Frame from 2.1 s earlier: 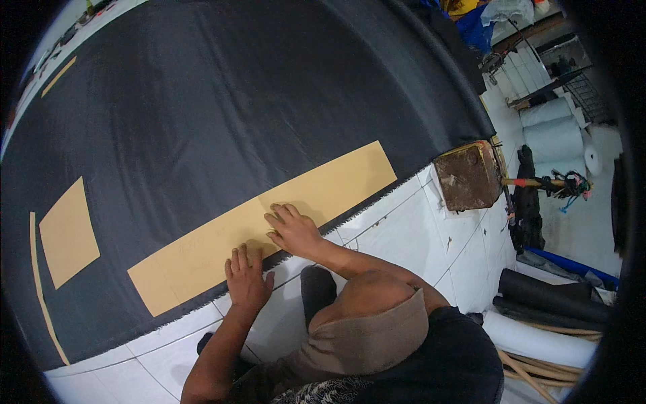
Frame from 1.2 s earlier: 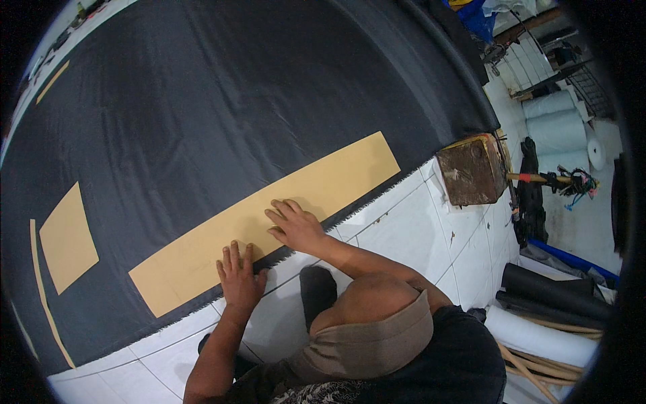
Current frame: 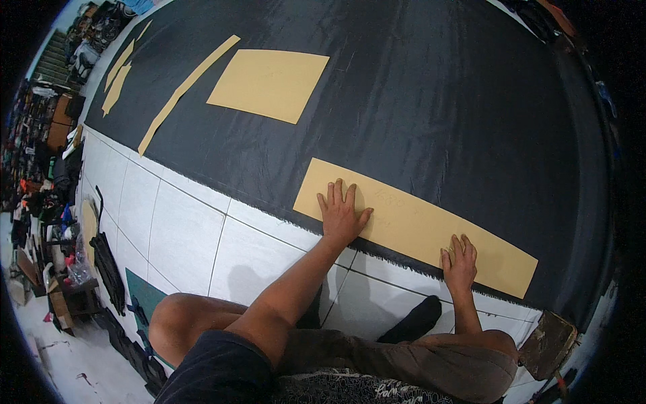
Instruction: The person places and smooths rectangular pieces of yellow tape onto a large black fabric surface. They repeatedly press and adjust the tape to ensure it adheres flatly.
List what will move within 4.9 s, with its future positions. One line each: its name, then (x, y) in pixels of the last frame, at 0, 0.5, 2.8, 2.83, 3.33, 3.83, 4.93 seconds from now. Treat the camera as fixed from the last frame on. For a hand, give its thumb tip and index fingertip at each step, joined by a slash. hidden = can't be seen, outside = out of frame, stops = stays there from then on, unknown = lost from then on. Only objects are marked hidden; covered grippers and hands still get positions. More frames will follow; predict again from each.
long yellow cardboard template: (416, 226) (415, 226) (432, 238) (433, 238) (433, 238) (433, 237) (414, 226)
left hand: (369, 210)/(351, 185) (370, 211)/(348, 183) (356, 208)/(337, 181) (356, 208)/(337, 181) (357, 209)/(338, 181) (357, 210)/(338, 182) (373, 218)/(345, 182)

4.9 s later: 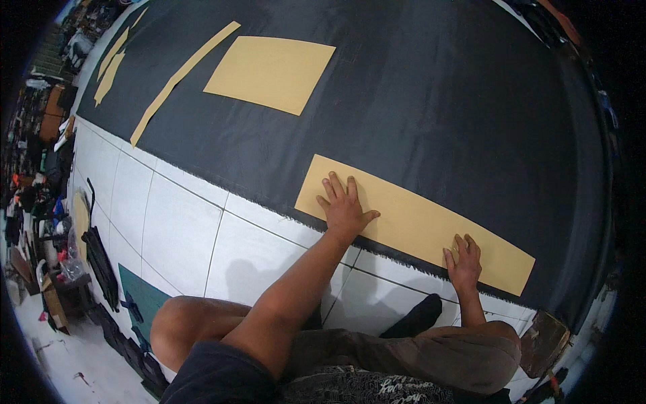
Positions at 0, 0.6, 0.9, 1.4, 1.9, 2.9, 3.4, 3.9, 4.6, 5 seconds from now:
thin marking pen: hidden hidden hidden (334, 156) (327, 159) (432, 206) (346, 236) (305, 221) (355, 241) (371, 247)
left hand: (376, 215)/(347, 177) (379, 215)/(352, 177) (377, 217)/(351, 181) (371, 209)/(349, 182) (372, 213)/(352, 182) (370, 216)/(344, 179) (335, 213)/(344, 178) (329, 209)/(345, 178) (327, 210)/(343, 178) (323, 208)/(341, 177)
right hand: (448, 253)/(458, 237) (455, 207)/(458, 202) (372, 162)/(372, 161) (329, 155)/(327, 153) (328, 161)/(327, 158) (430, 204)/(429, 201) (343, 236)/(344, 227) (301, 222)/(301, 217) (354, 241)/(355, 237) (372, 248)/(371, 243)

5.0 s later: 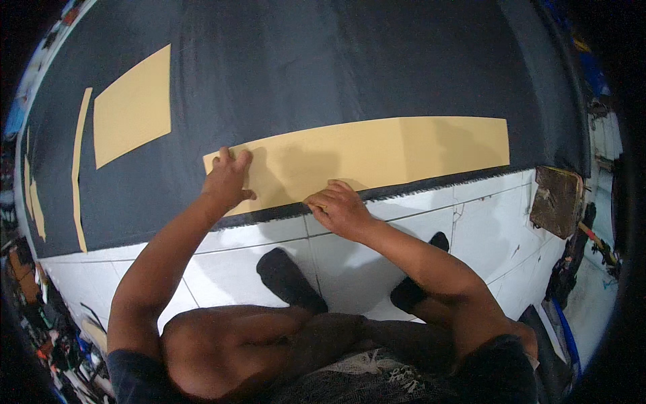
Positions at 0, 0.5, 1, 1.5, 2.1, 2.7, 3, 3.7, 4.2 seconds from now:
thin marking pen: (316, 206) (423, 189) (398, 192) (396, 183) (396, 187) (369, 122) (354, 131) (408, 125) (437, 122)
left hand: (249, 196)/(246, 157) (249, 198)/(243, 154) (241, 197)/(238, 155) (289, 171)/(279, 138) (388, 169)/(387, 147) (388, 173)/(392, 151) (397, 169)/(399, 144) (394, 171)/(400, 143) (390, 168)/(402, 138)
right hand: (317, 206)/(313, 202) (424, 185)/(419, 179) (407, 192)/(403, 176) (400, 187)/(398, 170) (410, 188)/(407, 179) (363, 121)/(354, 119) (348, 130)/(340, 128) (405, 125)/(400, 122) (437, 122)/(433, 119)

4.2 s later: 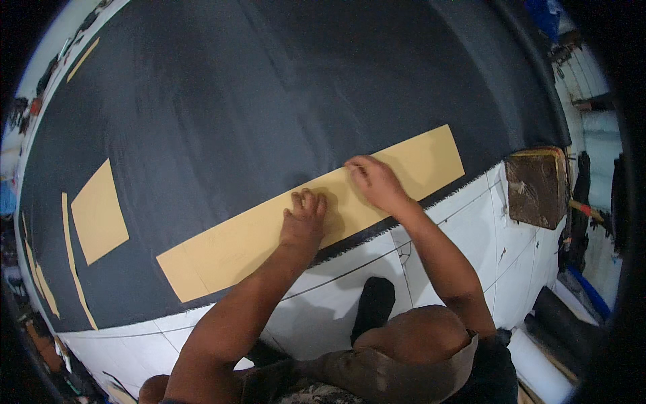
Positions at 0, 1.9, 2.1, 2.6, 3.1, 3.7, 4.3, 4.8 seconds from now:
thin marking pen: (354, 167) hidden hidden hidden (407, 197) (409, 200) (410, 213) (456, 181)
left hand: (319, 229)/(325, 194) (313, 237)/(329, 190) (307, 238)/(325, 191) (305, 237)/(323, 189) (312, 233)/(322, 192) (380, 206)/(408, 177) (383, 206)/(416, 176) (380, 205)/(414, 177)
right hand: (352, 168)/(350, 164) (367, 231)/(368, 225) (375, 226)/(376, 220) (425, 201)/(425, 195) (401, 204)/(403, 193) (404, 207)/(408, 193) (406, 213)/(403, 211) (455, 182)/(454, 183)

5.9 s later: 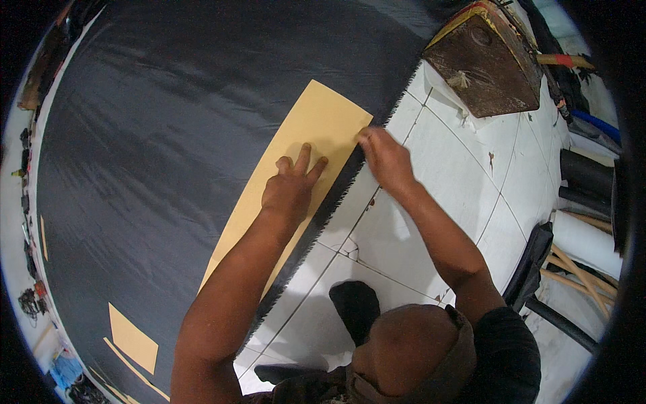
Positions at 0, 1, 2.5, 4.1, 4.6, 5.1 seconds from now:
thin marking pen: hidden (254, 174) (319, 71) (381, 106) (382, 106) (387, 108)
left hand: (300, 215)/(322, 159) (318, 174)/(318, 152) (304, 197)/(322, 160) (301, 206)/(326, 148) (305, 191)/(326, 149) (306, 197)/(329, 149)
right hand: (360, 141)/(362, 135) (243, 184)/(243, 181) (316, 69)/(318, 69) (371, 106)/(377, 99) stops

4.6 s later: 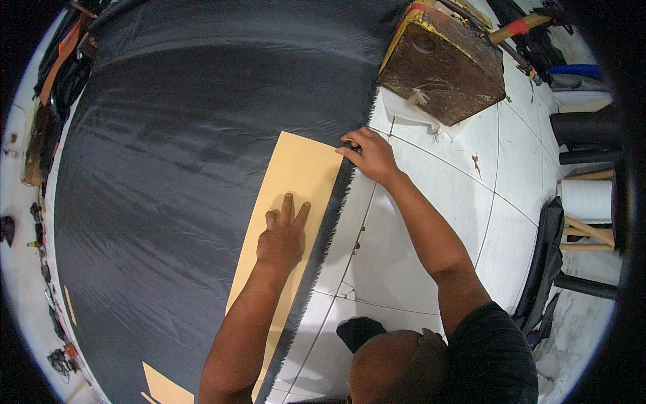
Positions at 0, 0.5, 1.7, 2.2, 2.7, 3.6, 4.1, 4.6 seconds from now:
left hand: (295, 246)/(306, 204) (299, 251)/(309, 203) (298, 249)/(306, 201) (303, 252)/(312, 200) (338, 201)/(334, 178) (340, 201)/(332, 172) (334, 208)/(332, 172) (334, 209)/(331, 177)
right hand: (340, 152)/(346, 141) (344, 152)/(350, 141) (340, 150)/(347, 140) (346, 150)/(351, 140) (370, 126)/(371, 116) (364, 122)/(364, 112) stops

